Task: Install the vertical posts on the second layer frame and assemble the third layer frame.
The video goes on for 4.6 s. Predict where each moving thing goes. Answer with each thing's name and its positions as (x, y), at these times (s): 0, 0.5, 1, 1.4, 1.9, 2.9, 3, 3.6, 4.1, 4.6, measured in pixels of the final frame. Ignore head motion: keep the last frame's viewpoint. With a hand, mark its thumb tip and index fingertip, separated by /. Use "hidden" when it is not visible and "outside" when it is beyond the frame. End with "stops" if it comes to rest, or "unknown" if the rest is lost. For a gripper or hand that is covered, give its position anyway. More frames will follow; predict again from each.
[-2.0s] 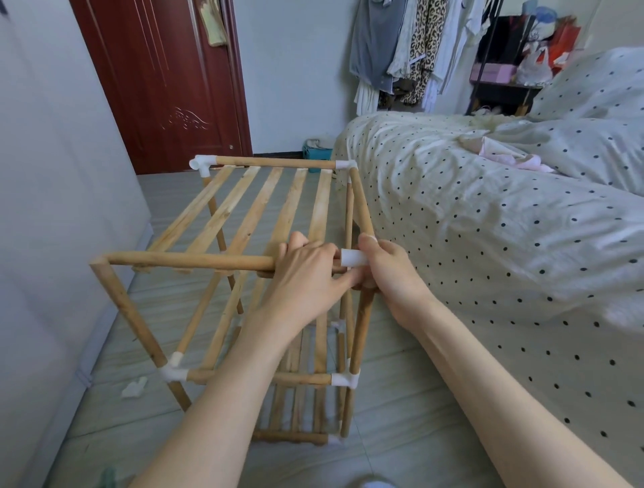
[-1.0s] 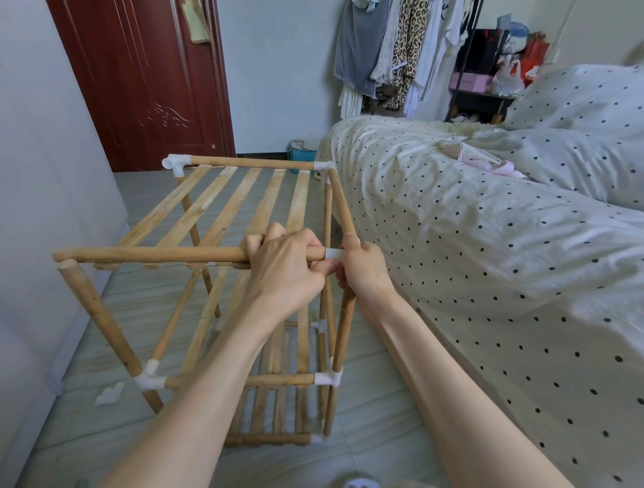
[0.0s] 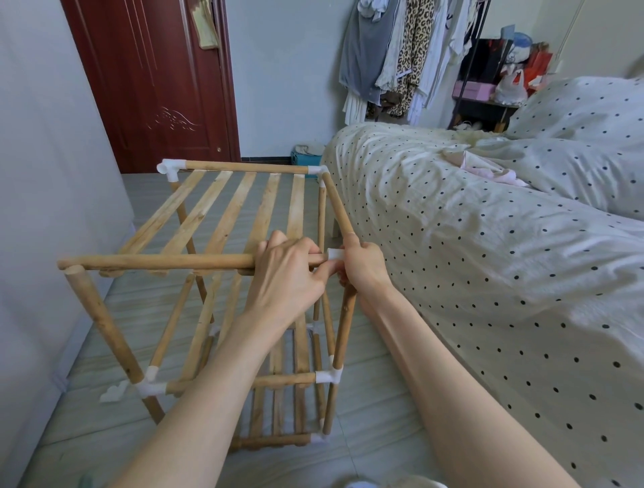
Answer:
wooden slatted rack: (233, 290) (231, 287) (229, 288) (219, 293) (221, 293) (211, 300) (210, 303) (200, 307) (195, 307) (213, 305)
left hand: (340, 253)/(321, 246) (341, 253)/(311, 246) (338, 252)/(315, 254) (328, 252)/(310, 256) (327, 264)/(302, 260) (322, 272)/(300, 268) (317, 275)/(297, 274) (310, 280)/(290, 284) (302, 280)/(281, 284) (232, 276)/(238, 289)
right hand: (347, 237)/(336, 254) (346, 237)/(335, 255) (348, 237)/(338, 255) (344, 233)/(334, 253) (317, 239)/(328, 254) (314, 248)/(323, 257) (314, 249)/(322, 256) (310, 249)/(316, 257) (304, 250)/(311, 260) (295, 231)/(295, 250)

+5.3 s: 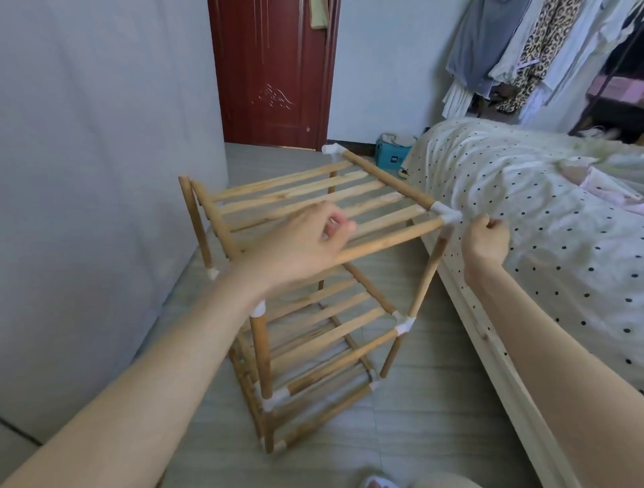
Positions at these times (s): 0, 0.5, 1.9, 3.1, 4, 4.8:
wooden slatted rack: (312, 282) (343, 272) (314, 265) (311, 266) (318, 277) (319, 277)
left hand: (355, 220)/(354, 217) (400, 242)/(366, 245) (293, 216)/(313, 235) (339, 233)/(352, 247) (360, 255)/(355, 257) (393, 268)/(408, 260)
right hand: (485, 218)/(472, 224) (468, 191)/(420, 205) (437, 183)/(438, 202) (440, 201)/(462, 221) (422, 241)/(417, 246) (433, 263)/(432, 261)

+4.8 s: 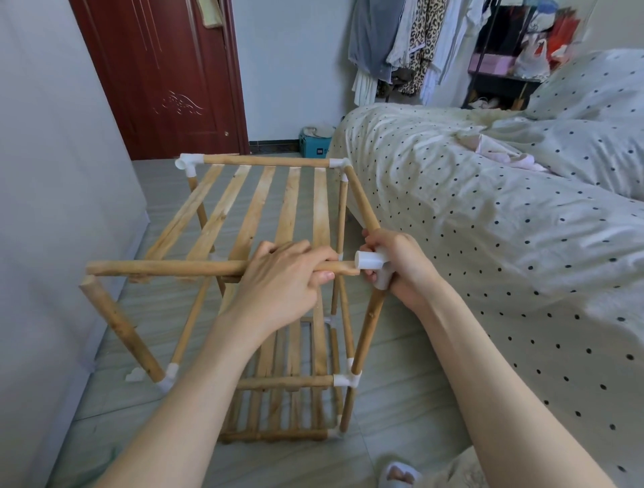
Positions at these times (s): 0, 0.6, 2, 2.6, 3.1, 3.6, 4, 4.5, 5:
wooden slatted rack: (260, 287) (256, 286) (254, 285) (250, 287) (253, 286) (254, 284) (254, 284) (265, 291) (267, 299)
left hand: (331, 261)/(343, 249) (328, 259)/(338, 253) (372, 273)/(340, 257) (357, 267)/(328, 279) (320, 272)/(303, 258) (314, 261)/(305, 266) (321, 258)/(310, 261) (266, 280)/(255, 265) (158, 282)/(168, 292)
right hand: (367, 247)/(366, 246) (370, 245)/(367, 245) (356, 246)/(366, 250) (349, 247)/(360, 247) (345, 221)/(342, 236) (344, 219)/(350, 227) (348, 211)/(346, 221) (359, 202)/(373, 221) (327, 237)/(333, 245)

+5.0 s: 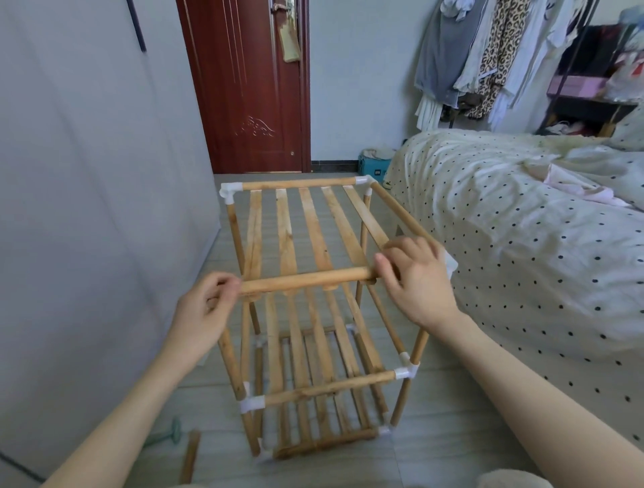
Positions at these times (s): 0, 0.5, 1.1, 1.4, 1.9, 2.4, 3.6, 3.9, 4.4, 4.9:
wooden slatted rack: (317, 307) (329, 305) (325, 304) (324, 306) (329, 303) (326, 293) (324, 314) (324, 314) (324, 314) (337, 304)
wooden rod: (188, 463) (188, 463) hidden hidden hidden hidden outside outside (98, 455) (133, 448)
left hand: (238, 278)/(245, 287) (273, 273)/(282, 274) (289, 278)/(308, 276) (287, 282)/(305, 278) (277, 260)/(303, 271) (303, 312)/(279, 283) outside outside (142, 425)/(137, 413) (181, 379)/(168, 371)
right hand: (379, 255)/(384, 263) (454, 224)/(450, 242) (467, 229)/(455, 238) (448, 230)/(449, 237) (373, 254)/(351, 275) (371, 247)/(351, 266) (223, 478)/(222, 454) outside/(225, 466) (170, 390)/(179, 387) (291, 371)/(301, 357)

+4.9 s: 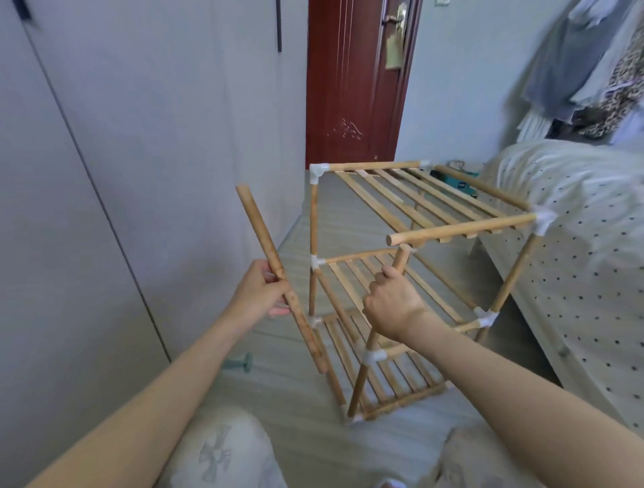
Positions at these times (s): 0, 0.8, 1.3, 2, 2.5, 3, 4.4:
wooden slatted rack: (408, 282) (429, 287) (422, 286) (417, 287) (414, 287) (415, 292) (398, 302)
wooden rod: (284, 282) (388, 255) (475, 262) (477, 225) (466, 233) (460, 240) hidden
left hand: (288, 284)/(283, 273) (371, 236)/(381, 248) (344, 209)/(356, 229) (344, 209)/(357, 225) (346, 211)/(358, 230) (343, 213)/(355, 233) (241, 383)/(239, 350)
right hand: (369, 307)/(377, 301) (397, 270)/(387, 269) (466, 258)/(472, 269) (464, 225)/(477, 223) (443, 229)/(442, 228) (436, 228)/(433, 236) (266, 324)/(267, 312)

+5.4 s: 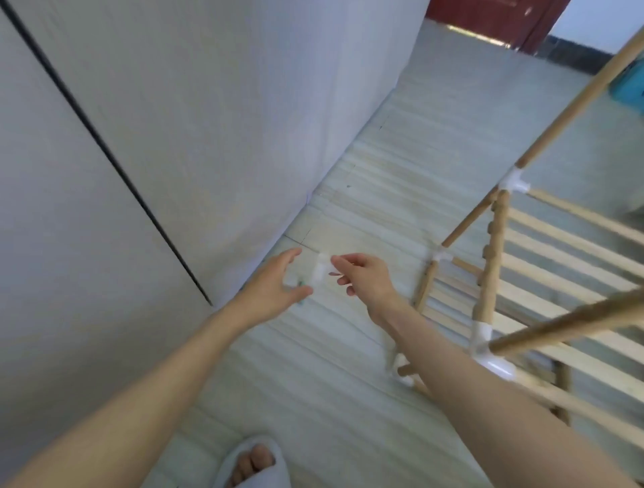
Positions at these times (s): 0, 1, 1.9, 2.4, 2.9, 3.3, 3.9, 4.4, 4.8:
wooden slatted rack: (548, 272) (548, 272) (523, 254) (529, 254) (527, 255) (527, 256) (523, 248) (510, 236) (522, 237)

